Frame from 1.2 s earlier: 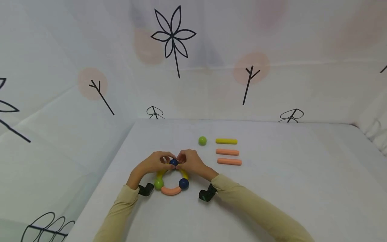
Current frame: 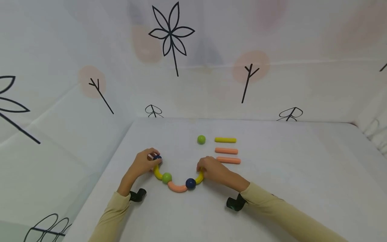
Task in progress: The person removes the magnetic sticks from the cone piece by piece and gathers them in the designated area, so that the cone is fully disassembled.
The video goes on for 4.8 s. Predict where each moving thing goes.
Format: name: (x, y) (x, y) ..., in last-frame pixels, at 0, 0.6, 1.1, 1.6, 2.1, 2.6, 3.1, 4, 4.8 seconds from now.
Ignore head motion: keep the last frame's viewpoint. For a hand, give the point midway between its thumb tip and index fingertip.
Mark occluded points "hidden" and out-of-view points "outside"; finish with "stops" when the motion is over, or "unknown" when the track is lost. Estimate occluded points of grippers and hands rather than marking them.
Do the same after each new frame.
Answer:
curved yellow magnetic stick: (200, 177) (204, 184) (204, 186) (204, 186) (207, 187) (222, 182) (244, 163) (254, 143) (255, 142)
left hand: (166, 159) (162, 159) (171, 166) (193, 187) (197, 186) stops
right hand: (205, 172) (212, 181) (212, 185) (213, 186) (214, 187) (231, 183) (253, 165) (265, 145) (261, 142)

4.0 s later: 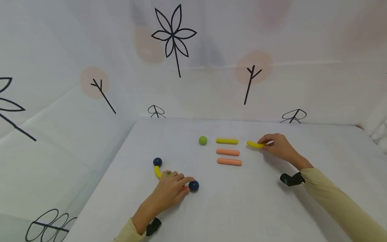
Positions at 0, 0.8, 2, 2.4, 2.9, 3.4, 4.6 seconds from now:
dark blue magnetic ball: (193, 186) (194, 187) (193, 186) (197, 182) (199, 166) (190, 145) (189, 139)
left hand: (198, 186) (198, 187) (187, 190) stops
right hand: (267, 147) (263, 144) (197, 187) (200, 185) (203, 168) (194, 146) (195, 140)

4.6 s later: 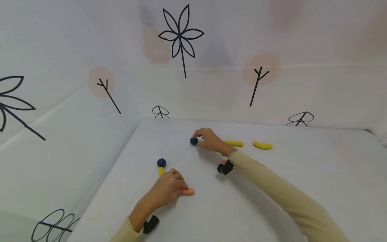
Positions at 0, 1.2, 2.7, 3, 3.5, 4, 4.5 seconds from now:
curved pink magnetic stick: (187, 192) (185, 191) (233, 184) (244, 181) (258, 172) (264, 167) (267, 161)
left hand: (192, 192) (183, 183) stops
right hand: (200, 142) (195, 194) (245, 186) (256, 183) (271, 175) (277, 170) (279, 163)

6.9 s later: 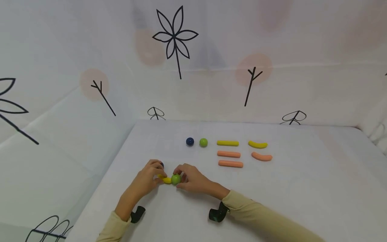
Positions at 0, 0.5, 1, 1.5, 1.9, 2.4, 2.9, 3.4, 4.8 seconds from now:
green magnetic ball: (176, 179) (176, 179) (180, 181) (191, 171) (199, 163) (203, 155) stops
curved yellow magnetic stick: (165, 179) (166, 179) (166, 179) (166, 179) (166, 179) (166, 179) (166, 179) (166, 179) (175, 181)
dark blue magnetic ball: (161, 165) (161, 165) (161, 165) (161, 165) (161, 165) (161, 165) (161, 165) (161, 164) (164, 174)
right hand: (180, 182) (179, 181) (184, 182) (195, 172) (203, 165) (208, 156) (208, 154) (203, 154) (183, 182)

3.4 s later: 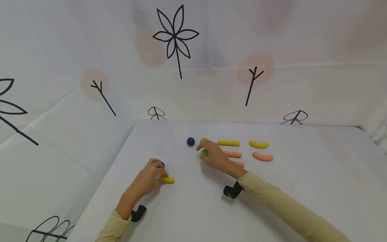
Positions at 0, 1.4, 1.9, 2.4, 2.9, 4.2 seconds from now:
curved yellow magnetic stick: (167, 179) (176, 181) (184, 183) (202, 179) (225, 172) (268, 172)
dark blue magnetic ball: (161, 165) (165, 174) (165, 173) (171, 165) (176, 160) (191, 152)
left hand: (171, 181) (172, 177) (173, 175) (179, 167) (183, 162) (198, 155)
right hand: (204, 154) (184, 183) (193, 184) (211, 180) (235, 173) (279, 174)

